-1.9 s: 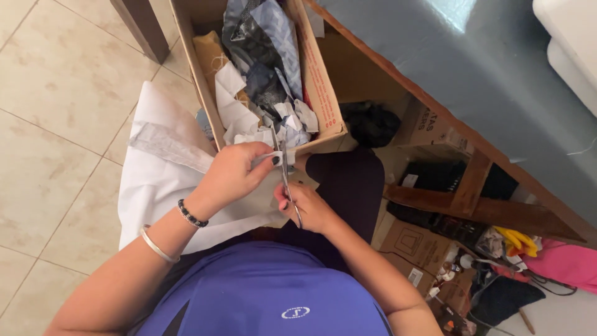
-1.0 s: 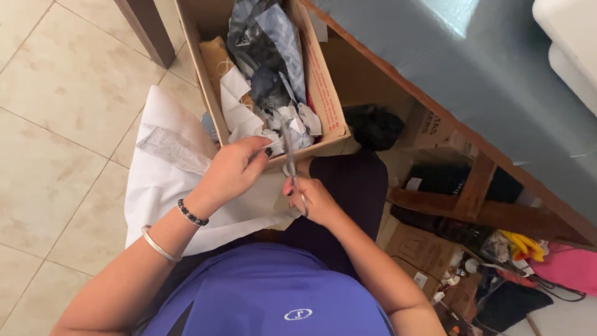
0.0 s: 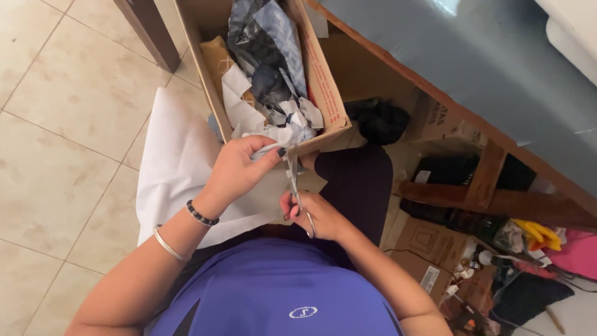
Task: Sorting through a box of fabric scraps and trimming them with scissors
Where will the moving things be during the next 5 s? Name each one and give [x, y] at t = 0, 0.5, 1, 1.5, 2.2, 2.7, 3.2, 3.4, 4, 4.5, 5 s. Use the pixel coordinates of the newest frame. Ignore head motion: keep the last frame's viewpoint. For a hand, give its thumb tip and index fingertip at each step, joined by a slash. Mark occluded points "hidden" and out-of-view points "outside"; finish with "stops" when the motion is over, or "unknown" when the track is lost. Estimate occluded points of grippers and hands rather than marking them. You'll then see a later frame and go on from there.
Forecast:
metal scissors: [295, 185] [288, 172] [287, 165] [281, 171] [289, 169] [293, 174] [282, 173] [282, 171] [284, 178] [282, 172] [295, 164]
pale grey fabric strip: [271, 149] [264, 145] [261, 143] [278, 150] [269, 141] [270, 144] [270, 150] [274, 154] [268, 141] [267, 149] [270, 136]
left hand: [280, 150]/[282, 146] [276, 146]/[277, 144] [269, 143]/[272, 141] [270, 152]/[267, 155] [260, 149]/[269, 136] [268, 155]/[258, 125] [272, 153]/[274, 150] [270, 156]/[275, 153] [264, 153]/[259, 134] [268, 155]/[268, 153] [263, 147]/[264, 142]
right hand: [291, 210]/[287, 213] [280, 192]/[290, 199] [280, 184]/[288, 196] [275, 200]/[286, 199] [281, 189]/[290, 198] [281, 193]/[290, 200] [276, 198]/[286, 203] [276, 195]/[287, 198] [280, 204]/[284, 204] [276, 199]/[288, 203] [282, 185]/[287, 187]

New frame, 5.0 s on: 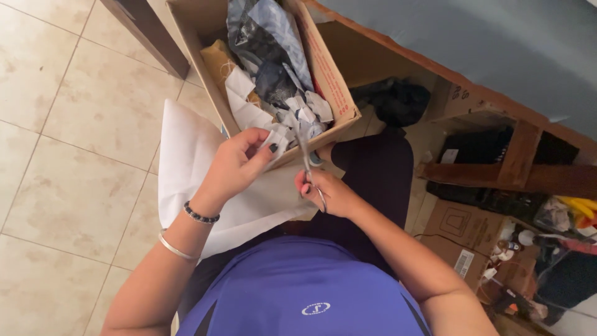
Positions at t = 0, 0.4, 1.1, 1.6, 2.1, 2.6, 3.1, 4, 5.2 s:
metal scissors: [307, 163] [317, 147] [342, 137] [354, 145] [357, 150] [317, 179] [306, 179] [308, 178] [306, 186]
pale grey fabric strip: [277, 139] [282, 156] [295, 169] [291, 176] [294, 172] [273, 133] [285, 144] [282, 141] [286, 144]
left hand: [271, 151]/[272, 145] [289, 167]/[279, 153] [288, 190]/[292, 192] [290, 224]/[282, 222] [290, 188]/[262, 171] [270, 159]/[268, 126] [282, 169]/[284, 124] [277, 171]/[275, 118] [287, 163]/[268, 133]
right hand: [295, 187]/[301, 187] [281, 184]/[291, 166] [299, 174]/[301, 170] [299, 177]/[303, 170] [302, 179]/[308, 172] [311, 201]/[306, 202] [298, 227]/[301, 216] [300, 226]/[310, 224] [295, 222]/[305, 217]

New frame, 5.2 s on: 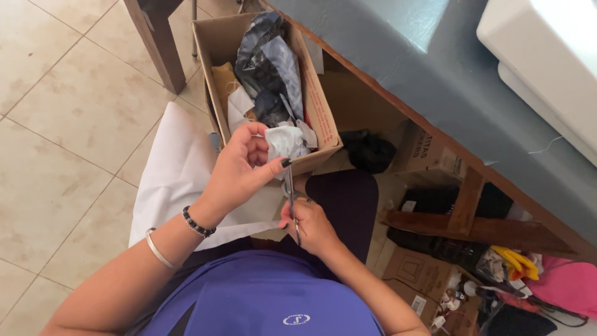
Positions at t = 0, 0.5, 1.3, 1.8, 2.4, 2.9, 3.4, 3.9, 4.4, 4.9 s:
metal scissors: [291, 191] [293, 187] [299, 190] [308, 176] [293, 185] [292, 176] [292, 173] [290, 180] stops
pale grey fabric strip: [285, 145] [284, 153] [290, 161] [276, 160] [291, 162] [292, 157] [280, 152] [284, 154] [290, 163] [286, 160]
left hand: [284, 160]/[270, 134] [286, 162]/[285, 163] [291, 168]/[294, 181] [277, 168]/[275, 179] [283, 167]/[273, 168] [281, 164]/[276, 167] [281, 158]/[279, 159] [277, 159]/[276, 158] [281, 169]/[281, 168] [276, 165]/[274, 168]
right hand: [277, 220]/[285, 221] [280, 214]/[285, 217] [288, 214]/[287, 226] [303, 206]/[297, 219] [280, 214]/[289, 208] [280, 203]/[287, 201] [279, 192]/[288, 195] [287, 197]/[283, 200] [279, 200]/[287, 200] [276, 198]/[284, 198]

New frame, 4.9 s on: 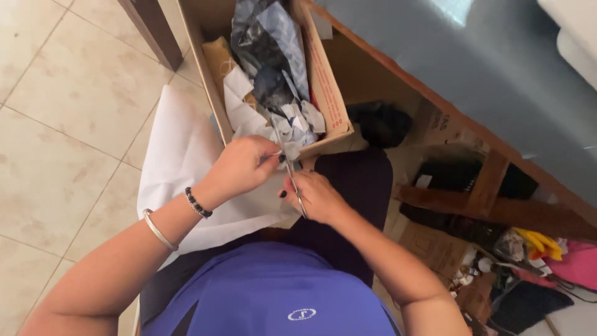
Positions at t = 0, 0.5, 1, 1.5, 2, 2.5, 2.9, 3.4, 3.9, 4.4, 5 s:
pale grey fabric strip: [287, 151] [273, 141] [274, 149] [283, 152] [270, 151] [269, 150] [269, 153] [265, 146] [257, 143] [282, 151] [267, 152]
left hand: [277, 158]/[274, 160] [264, 142]/[275, 128] [277, 154]/[271, 148] [277, 157]/[278, 149] [273, 158]/[274, 151] [278, 158]/[277, 152] [277, 160]/[277, 156] [273, 156]/[275, 148] [266, 150]/[268, 141] [276, 160]/[274, 147] [267, 158]/[269, 154]
right hand: [278, 193]/[288, 190] [284, 198]/[288, 197] [280, 197]/[288, 199] [277, 200]/[287, 204] [276, 198]/[288, 203] [278, 193]/[287, 196] [275, 199]/[285, 199] [274, 191]/[283, 193] [276, 191]/[284, 196] [275, 206]/[283, 199] [277, 202]/[290, 203]

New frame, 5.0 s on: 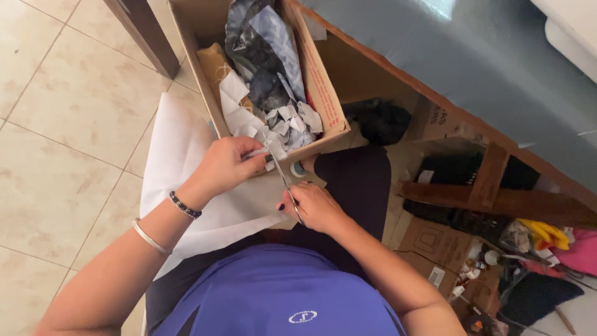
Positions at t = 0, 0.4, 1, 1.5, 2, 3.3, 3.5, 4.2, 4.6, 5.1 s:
metal scissors: [283, 177] [284, 180] [285, 175] [284, 180] [285, 178] [283, 174] [287, 175] [346, 155] [349, 153] [344, 166]
long whitish fabric strip: hidden hidden hidden hidden hidden hidden hidden hidden [319, 116] [301, 106]
left hand: [266, 158]/[268, 155] [268, 158]/[270, 152] [275, 164]/[275, 161] [273, 161]/[274, 160] [273, 161]/[273, 156] [269, 159]/[268, 152] [262, 155]/[260, 148] [279, 112]/[284, 113] [312, 101]/[316, 101] [289, 102]/[296, 100]
right hand: [278, 201]/[291, 202] [274, 202]/[286, 202] [277, 203]/[285, 203] [275, 210]/[286, 201] [277, 200]/[289, 197] [277, 196]/[289, 199] [278, 200]/[289, 200] [325, 172]/[320, 180] [330, 168]/[322, 177] [322, 189]/[315, 188]

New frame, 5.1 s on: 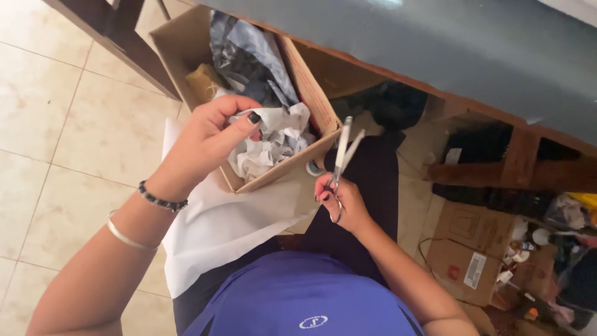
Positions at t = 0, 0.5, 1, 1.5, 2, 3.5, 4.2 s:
metal scissors: [340, 166] [278, 112] [235, 137] [289, 143] [301, 128] [285, 177] [288, 185]
long whitish fabric strip: [272, 118] [171, 133] [207, 207] [244, 170] [178, 218] [174, 226] [168, 227]
left hand: [258, 117]/[267, 113] [92, 154]/[83, 146] [157, 225]/[154, 212] [207, 193]/[215, 184] [259, 167]/[267, 165] [268, 169]/[270, 168] [264, 176]/[255, 139]
right hand: [318, 193]/[315, 191] [273, 137]/[273, 121] [255, 173]/[248, 156] [282, 166]/[283, 147] [300, 151]/[308, 140] [280, 203]/[289, 202] [286, 211]/[293, 212]

